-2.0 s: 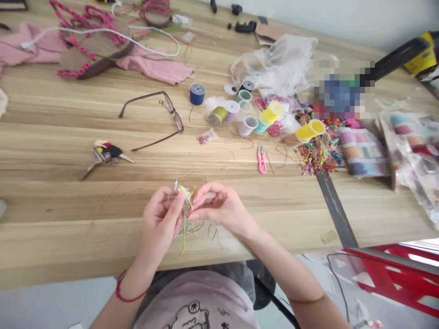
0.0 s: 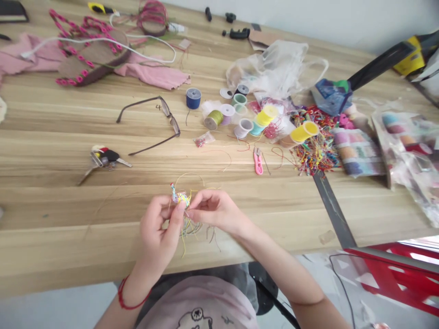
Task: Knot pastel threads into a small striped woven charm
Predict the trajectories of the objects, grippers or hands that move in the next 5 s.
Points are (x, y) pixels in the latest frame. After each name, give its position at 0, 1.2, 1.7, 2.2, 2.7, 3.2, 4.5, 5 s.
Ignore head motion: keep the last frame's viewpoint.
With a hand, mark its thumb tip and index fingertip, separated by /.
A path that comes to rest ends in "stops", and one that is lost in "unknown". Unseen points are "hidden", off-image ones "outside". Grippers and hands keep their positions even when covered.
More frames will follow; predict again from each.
pastel striped woven charm with loose threads: (182, 199) (173, 201) (176, 202) (184, 206) (185, 205) (182, 201) (198, 216) (198, 219)
left hand: (184, 206)/(182, 203) (167, 199)/(175, 206) (171, 201)/(178, 208) (179, 204)/(185, 211) (179, 201)/(181, 214) (179, 198)/(182, 208) unknown
right hand: (184, 222)/(192, 213) (241, 165)/(239, 173) (212, 194)/(215, 194) (196, 206)/(194, 206) (200, 207)/(198, 209) (187, 220)/(188, 221) (199, 226)/(203, 212) (199, 226)/(202, 214)

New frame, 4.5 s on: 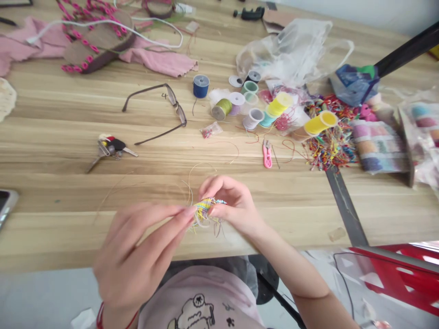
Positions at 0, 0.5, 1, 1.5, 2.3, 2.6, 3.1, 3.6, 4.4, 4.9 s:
right hand: (205, 216)/(209, 203) (205, 216)/(208, 204) (201, 219)/(206, 206) (204, 228)/(210, 209) (211, 218)/(214, 202) (212, 215)/(216, 198) (205, 216)/(209, 200) (208, 207)/(211, 197) (211, 205)/(212, 195) (212, 203)/(214, 191)

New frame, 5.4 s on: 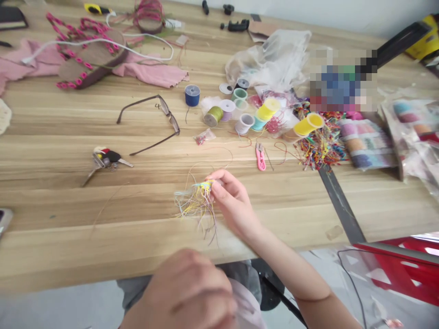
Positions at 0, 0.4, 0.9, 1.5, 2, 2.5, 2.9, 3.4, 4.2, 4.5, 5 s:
pastel striped woven charm with loose threads: (205, 187) (203, 198) (202, 200) (198, 208) (200, 204) (207, 180) (290, 102) (235, 124) (238, 156) (251, 142) (237, 146)
right hand: (212, 185)/(210, 182) (207, 200)/(208, 192) (206, 204)/(208, 195) (205, 208)/(204, 200) (205, 205)/(207, 197) (220, 180)/(220, 168) unknown

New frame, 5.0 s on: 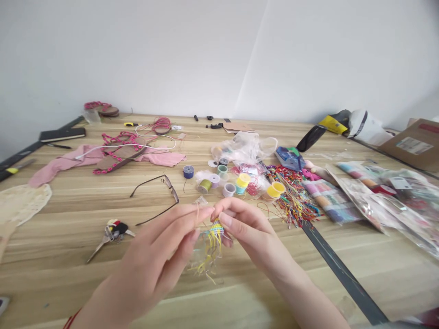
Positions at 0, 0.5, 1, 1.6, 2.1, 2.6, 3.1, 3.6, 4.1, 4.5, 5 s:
pastel striped woven charm with loose threads: (215, 230) (215, 243) (200, 218) (203, 222) (194, 211) (201, 216) (201, 217) (216, 226) (213, 230) (190, 217) (189, 221)
left hand: (193, 236)/(214, 210) (213, 237)/(204, 253) (197, 211)/(185, 237) (201, 214)/(191, 240) (193, 203)/(186, 229) (202, 214)/(200, 214) (197, 224)/(201, 218) (206, 234)/(207, 223) (204, 235)/(207, 228) (188, 220)/(190, 217) (182, 219)/(189, 219)
right hand: (219, 216)/(217, 221) (216, 224)/(212, 229) (220, 221)/(216, 214) (214, 234)/(210, 230) (245, 310)/(250, 308) unknown

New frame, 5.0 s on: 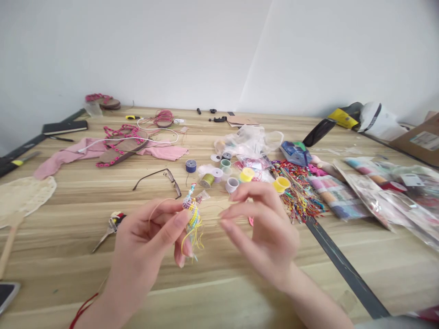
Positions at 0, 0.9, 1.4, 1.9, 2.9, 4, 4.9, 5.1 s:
pastel striped woven charm with loose threads: (192, 214) (201, 222) (202, 220) (203, 221) (201, 220) (202, 215) (209, 220) (207, 220)
left hand: (185, 212)/(192, 213) (195, 221)/(200, 220) (196, 219)/(200, 219) (198, 218)/(201, 219) (199, 218)/(201, 216) (198, 215)/(198, 215) (207, 222)/(206, 223) (207, 218)/(205, 224)
right hand: (224, 210)/(224, 211) (202, 256)/(213, 250) (252, 213)/(250, 233) (209, 258)/(218, 247) (211, 238)/(214, 236) unknown

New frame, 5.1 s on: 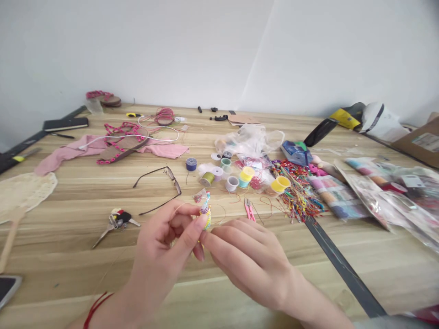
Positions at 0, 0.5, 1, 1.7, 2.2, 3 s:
pastel striped woven charm with loose threads: (206, 218) (213, 223) (210, 222) (211, 230) (211, 232) (213, 243)
left hand: (207, 215)/(205, 221) (212, 224)/(211, 224) (209, 223)/(207, 223) (207, 227)/(206, 227) (206, 231)/(207, 230) (209, 240)/(210, 235)
right hand: (218, 248)/(200, 244) (228, 252)/(215, 261) (231, 256)/(210, 252) (228, 257)/(212, 260) unknown

